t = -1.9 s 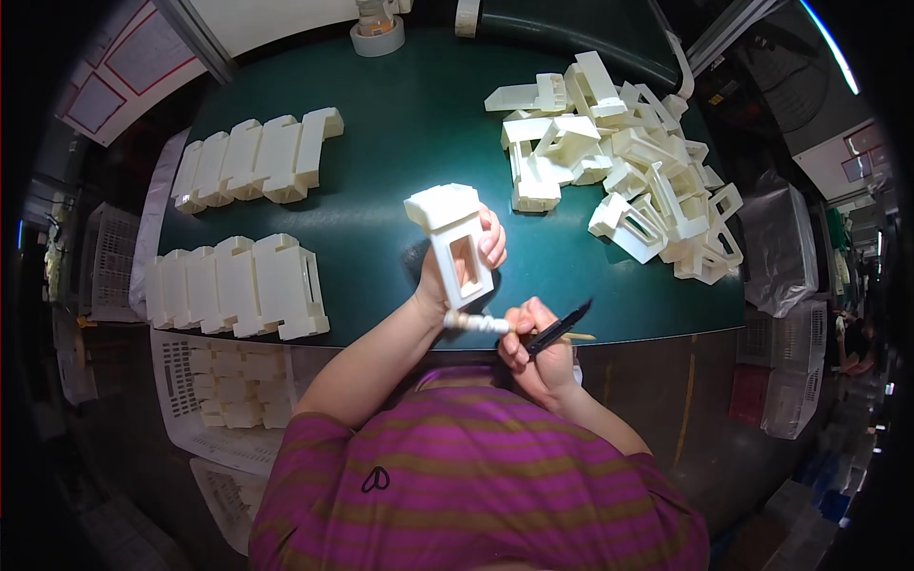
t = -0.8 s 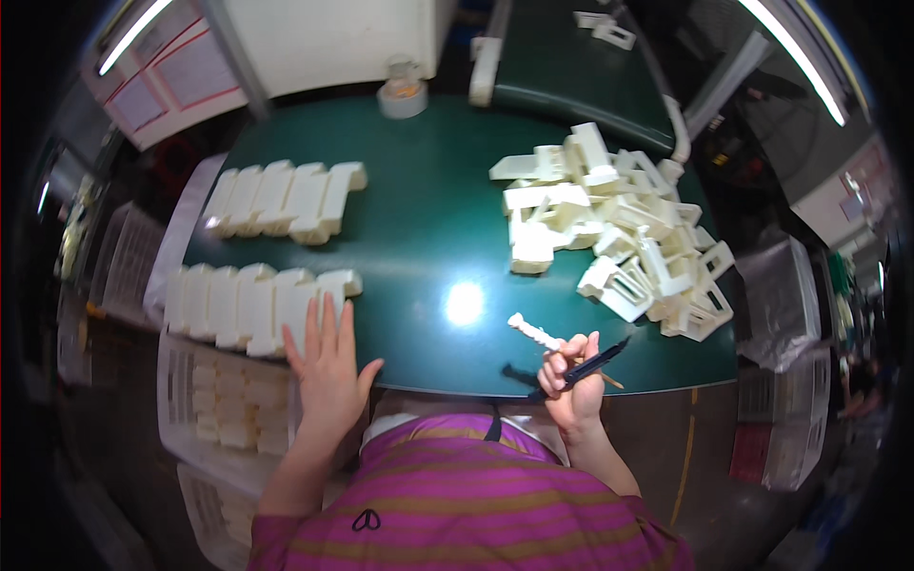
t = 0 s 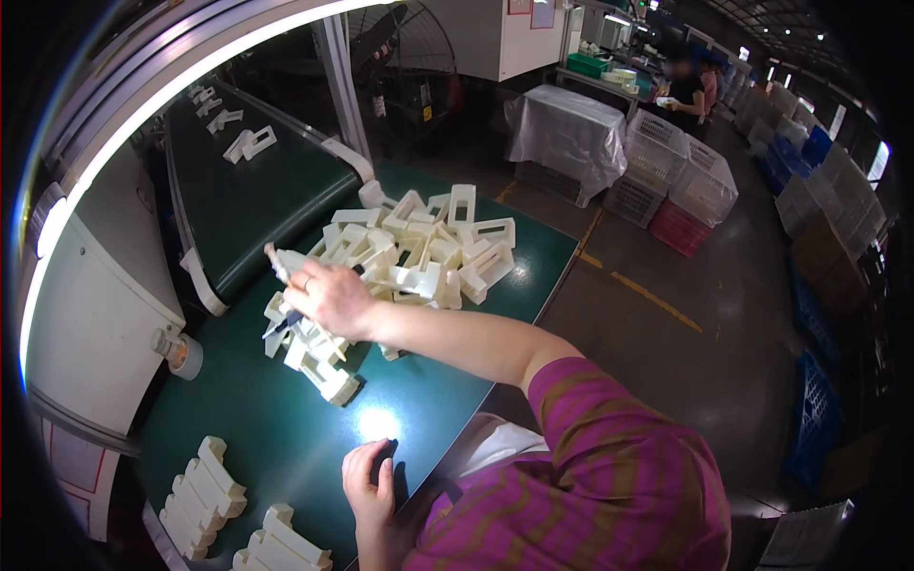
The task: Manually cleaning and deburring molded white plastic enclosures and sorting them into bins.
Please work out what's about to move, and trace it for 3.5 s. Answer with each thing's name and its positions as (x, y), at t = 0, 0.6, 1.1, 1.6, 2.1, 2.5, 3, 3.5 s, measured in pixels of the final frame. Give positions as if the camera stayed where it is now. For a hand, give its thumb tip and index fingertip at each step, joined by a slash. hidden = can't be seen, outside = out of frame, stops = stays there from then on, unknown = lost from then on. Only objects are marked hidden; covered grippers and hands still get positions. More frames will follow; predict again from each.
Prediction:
black deburring knife: (290, 318) (364, 360) (428, 391) (427, 403) (405, 424) (410, 421) (429, 364) (421, 377)
wooden stick with cloth tip: (303, 295) (414, 411) (451, 393) (446, 402) (433, 411) (436, 408) (448, 363) (406, 387)
white plastic enclosure: (296, 266) (358, 466) (390, 440) (403, 439) (407, 444) (408, 443) (391, 425) (380, 424)
left hand: (389, 462)/(384, 447) (363, 485)/(321, 437) (345, 454)/(374, 422) (358, 452)/(385, 423) (376, 459)/(387, 427) (379, 460)/(386, 428) (356, 449)/(371, 413) (352, 451)/(355, 414)
right hand: (302, 304)/(299, 299) (388, 430)/(391, 421) (438, 403)/(422, 389) (434, 416)/(417, 404) (425, 430)/(402, 414) (428, 427)/(409, 412) (450, 331)/(412, 345) (403, 358)/(404, 392)

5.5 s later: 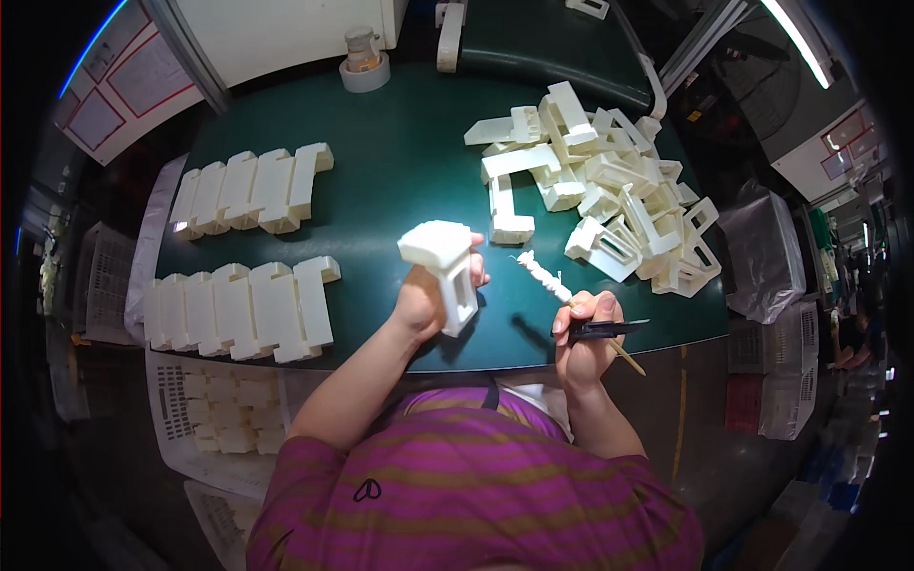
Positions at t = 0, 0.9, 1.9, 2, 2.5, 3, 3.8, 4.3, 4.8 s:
black deburring knife: (600, 330) (543, 363) (527, 222) (521, 228) (515, 234) (513, 233) (571, 302) (538, 313) (574, 299)
wooden stick with cloth tip: (578, 308) (529, 334) (548, 255) (544, 257) (539, 245) (539, 243) (583, 324) (566, 331) (597, 323)
white plastic enclosure: (447, 271) (422, 258) (469, 248) (463, 250) (417, 306) (343, 296) (345, 309) stops
white plastic enclosure: (507, 213) (507, 213) (507, 213) (507, 213) (507, 213) (492, 223) (483, 308) (493, 326) (493, 327)
left hand: (445, 250)/(475, 238) (426, 236)/(444, 234) (459, 264)/(436, 223) (456, 266)/(431, 224) (392, 298)/(429, 279) (377, 353)/(379, 334) (467, 307)/(499, 287) (484, 313)/(506, 302) (482, 315)/(506, 301)
right hand: (615, 296)/(582, 313) (537, 328)/(515, 346) (530, 243)/(540, 224) (522, 249)/(533, 230) (515, 250)/(526, 236) (513, 244)/(522, 230) (564, 319)/(562, 308) (545, 328)/(548, 309) (576, 312)/(582, 299)

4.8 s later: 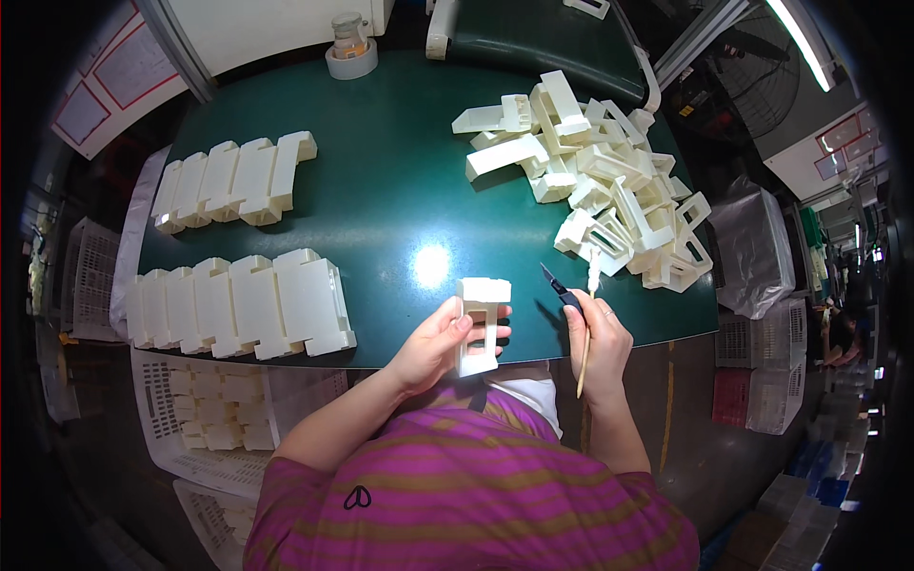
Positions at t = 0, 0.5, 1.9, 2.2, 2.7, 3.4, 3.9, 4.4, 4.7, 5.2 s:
black deburring knife: (564, 294) (538, 319) (560, 89) (595, 60) (585, 142) (551, 297) (515, 301) (531, 288) (585, 309) (542, 300)
wooden stick with cloth tip: (588, 320) (544, 339) (583, 91) (614, 72) (496, 277) (585, 324) (575, 319) (586, 310) (606, 305) (554, 298)
white plastic enclosure: (480, 324) (474, 313) (558, 92) (581, 64) (478, 280) (469, 300) (477, 311) stops
left hand: (468, 311)/(494, 296) (459, 300)/(488, 287) (493, 295)/(511, 287) (488, 294)/(507, 288) (448, 266)/(495, 267) (447, 283)/(492, 278) (464, 307)/(486, 280) (472, 318)/(489, 283) (467, 304)/(491, 282) (469, 310)/(490, 286)
right hand: (567, 308)/(572, 295) (509, 352)/(516, 336) (550, 108)/(572, 87) (586, 81)/(597, 60) (503, 325)/(478, 308) (558, 312)/(561, 289) (532, 322)/(538, 303) (551, 307)/(554, 291) (604, 295)/(581, 264) (560, 280)/(539, 293)

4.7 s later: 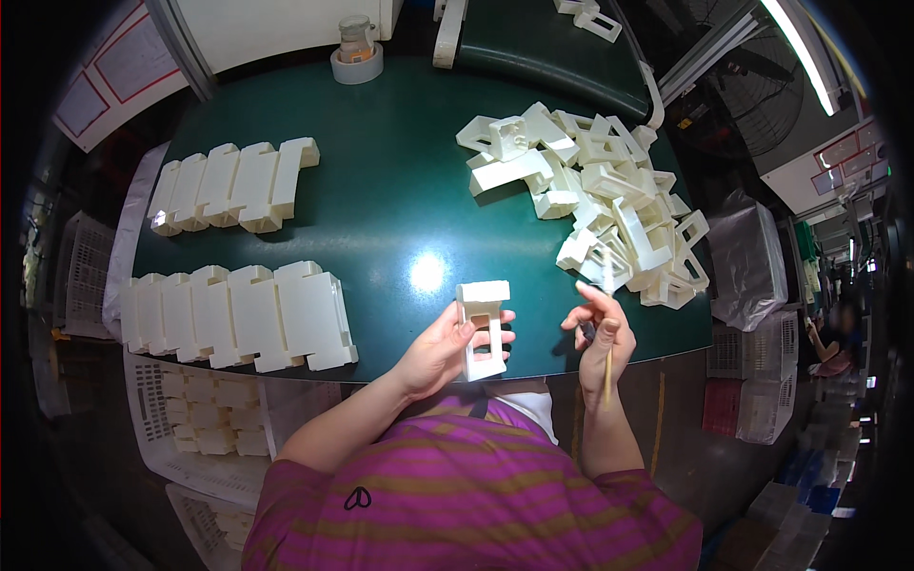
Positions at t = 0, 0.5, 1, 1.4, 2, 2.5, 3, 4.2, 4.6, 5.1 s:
black deburring knife: (587, 328) (546, 318) (591, 315) (590, 341) (619, 318) (601, 328) (583, 307) (560, 320) (522, 322) (536, 318)
wooden stick with cloth tip: (608, 325) (557, 317) (564, 314) (570, 335) (601, 318) (587, 328) (571, 307) (583, 330) (567, 334) (577, 341)
white plastic enclosure: (483, 328) (484, 331) (487, 326) (502, 351) (463, 300) (367, 182) (319, 173) (313, 184) stops
white plastic enclosure: (510, 171) (510, 171) (510, 171) (510, 171) (510, 171) (510, 171) (510, 171) (479, 329) (486, 336) (486, 337)
left hand: (472, 321)/(494, 298) (475, 327)/(493, 302) (472, 341)/(491, 310) (496, 373)/(501, 330) (465, 332)/(455, 266) (365, 207)/(382, 186) (340, 243)/(354, 205) (446, 287)/(492, 289) (478, 322)/(492, 300) (480, 324)/(490, 296)
right hand: (607, 316)/(584, 284) (564, 299)/(542, 311) (584, 291)/(569, 316) (586, 305)/(569, 337) (614, 296)/(598, 319) (601, 303)/(584, 329) (606, 295)/(558, 301) (557, 328)/(564, 302) (539, 343)/(538, 317) (553, 336)/(554, 311)

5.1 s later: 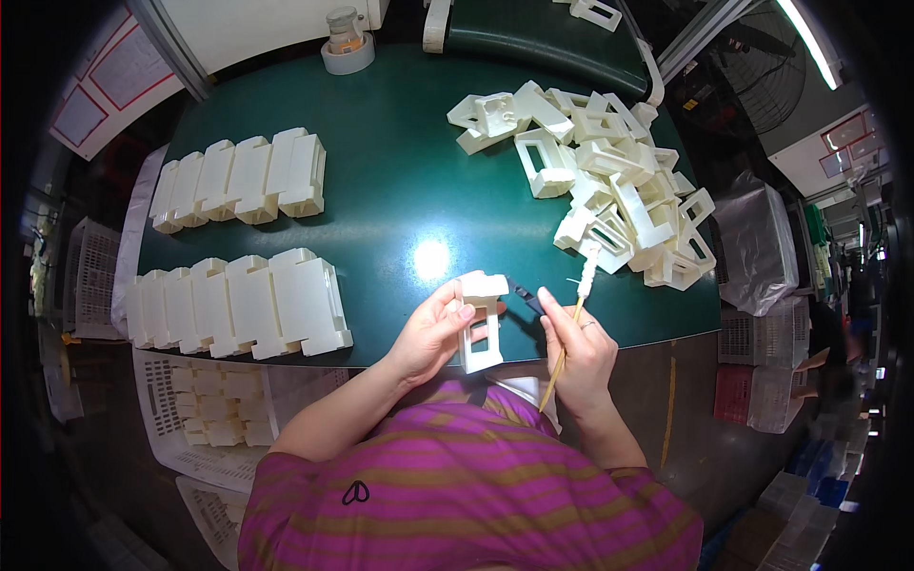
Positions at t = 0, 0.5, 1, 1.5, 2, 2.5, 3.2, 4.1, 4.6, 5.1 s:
black deburring knife: (530, 300) (590, 272) (588, 278) (568, 321) (593, 311) (565, 306) (606, 312) (541, 339) (574, 320) (568, 316)
wooden stick with cloth tip: (574, 323) (585, 280) (562, 281) (562, 306) (571, 305) (576, 303) (575, 302) (500, 359) (549, 315) (540, 310)
white plastic enclosure: (480, 320) (478, 292) (470, 284) (473, 281) (490, 291) (495, 312) (458, 272) (428, 275) (408, 269) (388, 281)
left hand: (471, 307)/(483, 278) (465, 297)/(482, 259) (464, 296)/(471, 257) (483, 307)/(464, 257) (494, 321)/(492, 276) (501, 344)/(486, 284) (421, 245)/(461, 236) (421, 263)/(441, 234) (416, 299)/(400, 225) (394, 351)/(414, 280)
right hand: (549, 318)/(549, 292) (617, 272)/(577, 264) (586, 262)/(561, 287) (587, 292)/(555, 311) (588, 273)/(563, 310) (580, 272)/(553, 299) (611, 283)/(583, 307) (525, 315)/(529, 348) (565, 288)/(566, 315) (559, 286)/(559, 312)

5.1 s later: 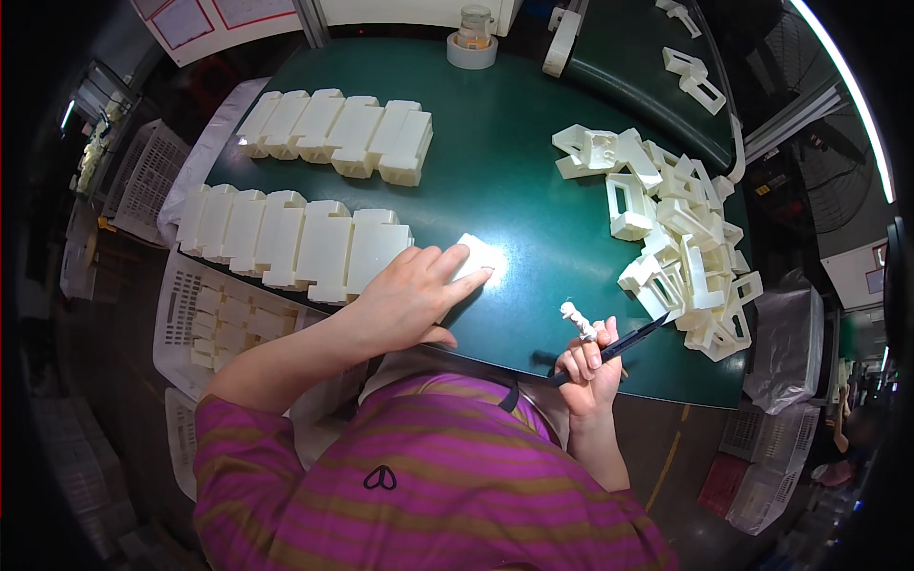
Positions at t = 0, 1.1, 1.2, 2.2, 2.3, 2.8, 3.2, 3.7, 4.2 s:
black deburring knife: (614, 350) (719, 91) (697, 74) (624, 396) (619, 407) (625, 419) (672, 434) (592, 351) (597, 363)
wooden stick with cloth tip: (591, 337) (731, 104) (715, 87) (644, 433) (638, 450) (637, 458) (665, 419) (604, 347) (604, 351)
white plastic enclosure: (468, 266) (428, 261) stops
white plastic enclosure: (703, 93) (706, 86) (690, 81) (587, 383) (588, 402) (597, 426) (578, 360) (554, 329) (553, 334)
left hand: (449, 333)/(493, 272) (578, 355)/(592, 347) (573, 355)/(587, 351) (588, 384)/(598, 373) (590, 401)/(599, 389) (585, 440)/(601, 409) (563, 321)/(597, 344) (537, 300)/(566, 310) (544, 311)/(567, 313)
right hand: (613, 320)/(608, 343) (701, 98)/(712, 103) (690, 83)/(708, 89) (623, 414)/(635, 394) (616, 430)/(632, 411) (620, 443)/(636, 425) (700, 436)/(675, 393) (615, 339)/(595, 338) (621, 346)/(596, 343)

